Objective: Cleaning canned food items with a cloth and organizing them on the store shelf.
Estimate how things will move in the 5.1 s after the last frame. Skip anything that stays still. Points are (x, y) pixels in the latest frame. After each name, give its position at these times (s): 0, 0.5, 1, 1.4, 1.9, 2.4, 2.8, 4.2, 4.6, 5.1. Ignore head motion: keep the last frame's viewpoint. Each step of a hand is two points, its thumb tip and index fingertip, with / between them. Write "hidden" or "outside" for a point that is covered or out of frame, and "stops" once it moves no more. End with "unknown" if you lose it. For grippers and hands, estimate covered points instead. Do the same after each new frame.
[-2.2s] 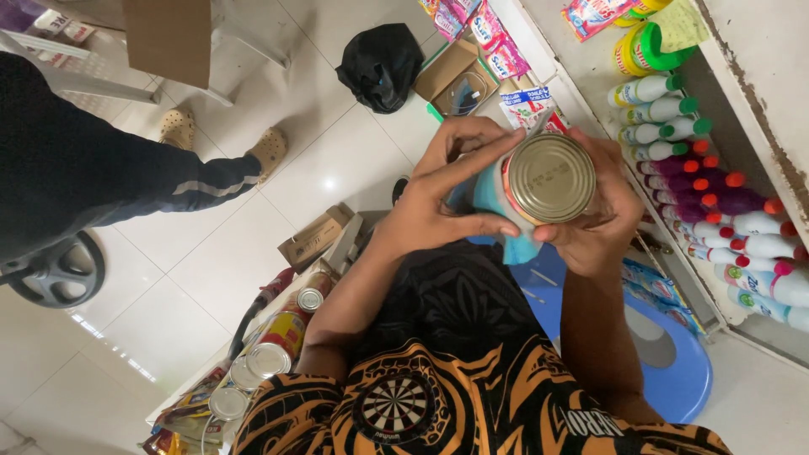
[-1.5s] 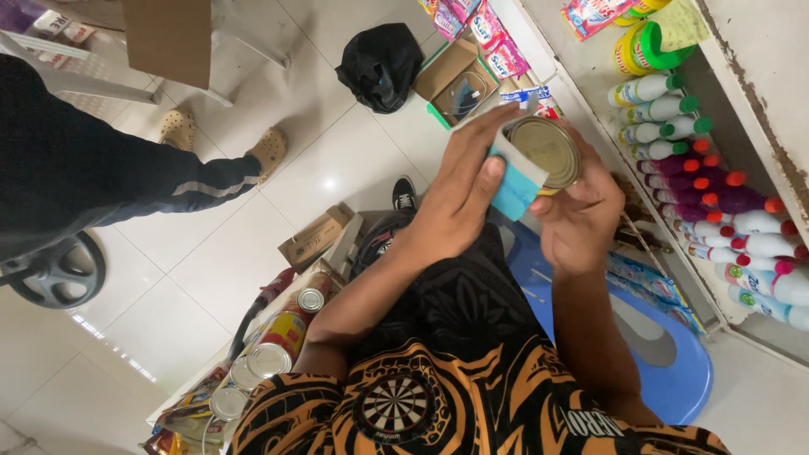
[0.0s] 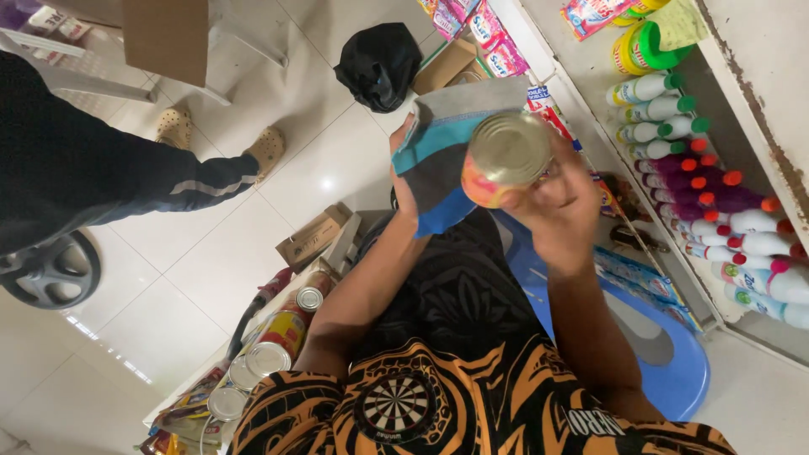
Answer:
orange Holiday beef loaf can: (506, 158) (582, 146) (611, 142) outside outside outside outside outside outside outside
blue, teal and grey striped cloth: (442, 158) (467, 154) (478, 155) (494, 150) (501, 169) (471, 172) (461, 173) (445, 165) (447, 162) (446, 186)
left hand: (401, 106)/(444, 124) (416, 119)/(485, 116) (434, 135)/(472, 125) (455, 124)/(493, 119) (484, 126)/(535, 125) (454, 125)/(476, 130) (441, 131)/(453, 137) (422, 127)/(434, 125) (420, 125)/(438, 127) (425, 141)/(438, 140)
right hand: (493, 195)/(538, 120) (574, 171)/(577, 123) (570, 174)/(610, 130) (693, 154)/(766, 100) outside outside outside outside outside (722, 229)/(791, 237)

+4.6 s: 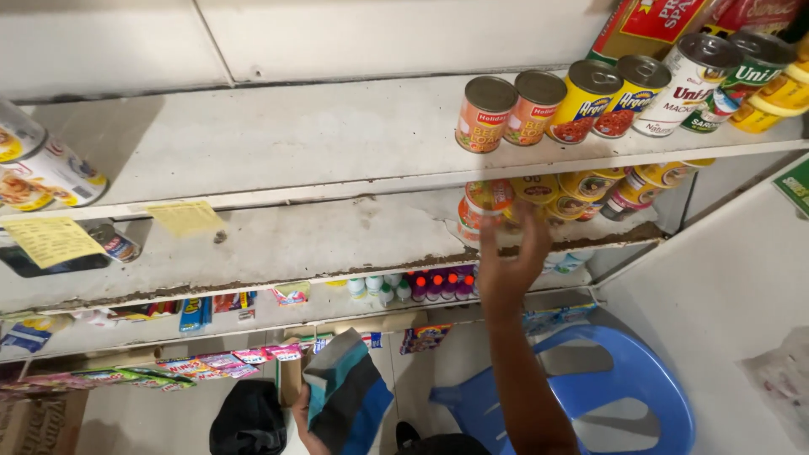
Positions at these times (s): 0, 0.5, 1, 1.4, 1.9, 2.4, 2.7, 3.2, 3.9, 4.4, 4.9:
blue, teal and grey striped cloth: (345, 393) (349, 420) (313, 443) outside outside outside outside outside outside outside outside
left hand: (302, 400)/(315, 384) (303, 418)/(313, 402) outside/(292, 418) outside outside outside outside outside outside outside outside
right hand: (479, 215)/(520, 205) (440, 307)/(461, 279) (329, 383)/(329, 345) outside outside outside outside outside outside outside outside

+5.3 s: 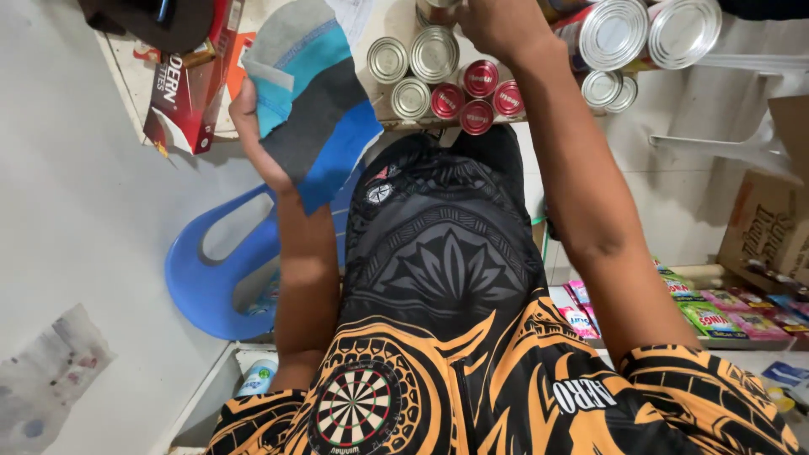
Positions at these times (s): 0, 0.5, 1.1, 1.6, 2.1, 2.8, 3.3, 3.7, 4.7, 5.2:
blue, teal and grey striped cloth: (307, 101) (312, 105) (332, 82) (791, 287) outside outside outside outside (805, 444) outside
orange can with ridged gold lid: (434, 56) (419, 70) (507, 66) outside outside outside outside outside outside (799, 445)
left hand: (245, 89)/(271, 57) (253, 89)/(286, 49) (266, 72)/(304, 30) (787, 278)/outside outside outside outside outside outside/(804, 444) outside
right hand: (451, 29)/(459, 2) (429, 104)/(413, 53) (498, 112)/(524, 45) (790, 337)/outside (797, 397)/outside outside/(746, 446) outside/(731, 454) outside (755, 454)/(745, 451) (744, 438)/(740, 431)

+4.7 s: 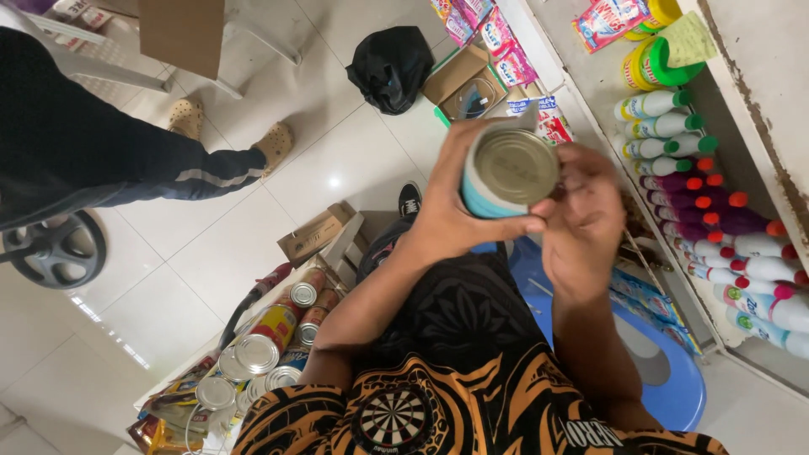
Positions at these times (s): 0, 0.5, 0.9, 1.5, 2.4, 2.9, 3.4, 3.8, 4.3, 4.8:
blue, teal and grey striped cloth: (483, 193) (468, 198) (496, 215) (522, 219) (496, 226) (495, 230) (492, 234) (487, 223) (488, 216) (485, 213)
orange can with ridged gold lid: (514, 169) (499, 171) (524, 172) (537, 176) (530, 200) (536, 203) (525, 206) (528, 199) (532, 192) (514, 195)
left hand: (539, 230)/(511, 126) (530, 232)/(494, 122) (463, 212)/(504, 114) (519, 225)/(502, 119) (524, 259)/(517, 140) (541, 277)/(510, 142) (514, 287)/(509, 142) (515, 270)/(507, 137) (530, 262)/(517, 133) (498, 237)/(508, 137)
right hand: (533, 205)/(567, 153) (516, 221)/(542, 161) (558, 211)/(555, 158) (528, 217)/(562, 169) (554, 245)/(551, 196) (521, 245)/(540, 202) (547, 260)/(534, 213) (533, 250)/(547, 191) (531, 227)/(574, 167) (567, 212)/(546, 179)

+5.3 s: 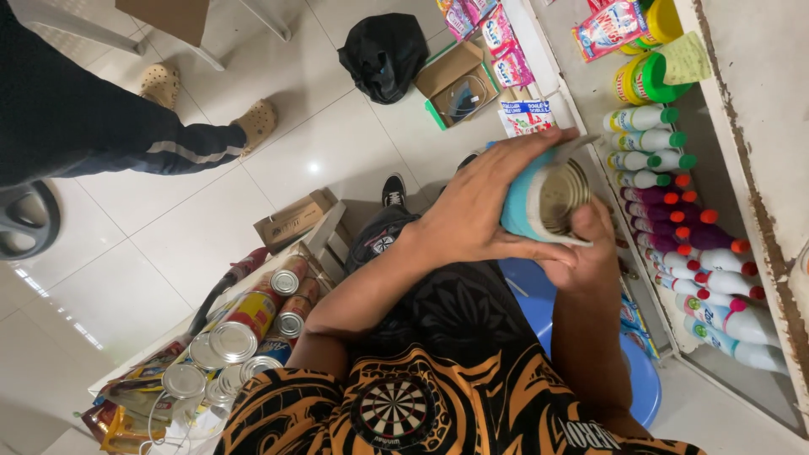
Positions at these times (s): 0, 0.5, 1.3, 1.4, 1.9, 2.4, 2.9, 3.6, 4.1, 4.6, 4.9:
blue, teal and grey striped cloth: (525, 205) (511, 227) (525, 217) (522, 218) (519, 213) (519, 216) (519, 214) (519, 212) (516, 212) (527, 215) (516, 200)
orange can with ridged gold lid: (556, 201) (549, 223) (555, 223) (556, 222) (553, 217) (553, 219) (553, 214) (554, 212) (551, 214) (559, 220) (551, 198)
left hand: (563, 266)/(551, 131) (551, 261)/(558, 171) (554, 255)/(559, 168) (553, 254)/(559, 165) (552, 251)/(554, 161) (553, 260)/(557, 166) (551, 253)/(561, 162) (551, 251)/(558, 160) (554, 259)/(561, 162) (555, 261)/(571, 165) (553, 236)/(554, 148)
right hand: (580, 214)/(548, 187) (565, 224)/(539, 142) (569, 231)/(558, 196) (569, 230)/(554, 191) (566, 226)/(552, 187) (569, 226)/(552, 190) (568, 220)/(551, 189) (569, 218)/(551, 189) (565, 220)/(547, 193) (571, 227)/(552, 193) (560, 212)/(544, 191)

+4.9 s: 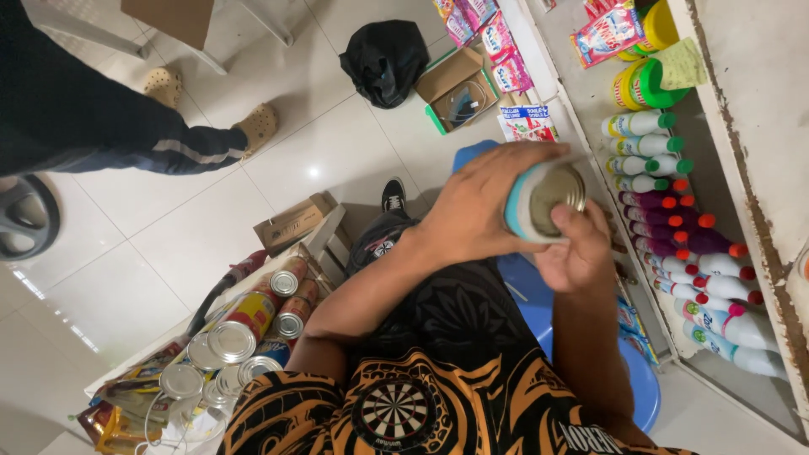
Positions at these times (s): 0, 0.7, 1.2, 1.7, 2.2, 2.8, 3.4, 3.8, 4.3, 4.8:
blue, teal and grey striped cloth: (518, 202) (529, 263) (499, 208) (522, 228) (512, 295) (519, 224) (523, 229) (493, 209) (510, 211) (519, 251)
orange can with ridged gold lid: (552, 201) (551, 280) (528, 219) (553, 241) (535, 306) (547, 228) (547, 242) (527, 219) (539, 219) (543, 268)
left hand: (554, 238)/(556, 150) (542, 300)/(580, 230) (545, 251)/(531, 161) (554, 277)/(572, 189) (502, 328)/(564, 273) (553, 247)/(560, 177) (556, 256)/(563, 194) (547, 256)/(533, 168) (556, 248)/(547, 172) (546, 289)/(573, 221)
right hand: (560, 215)/(545, 194) (573, 277)/(554, 234) (521, 233)/(526, 192) (544, 259)/(536, 212) (533, 319)/(519, 236) (532, 255)/(525, 200) (561, 241)/(535, 207) (525, 274)/(521, 189) (538, 239)/(529, 196) (557, 265)/(543, 199)

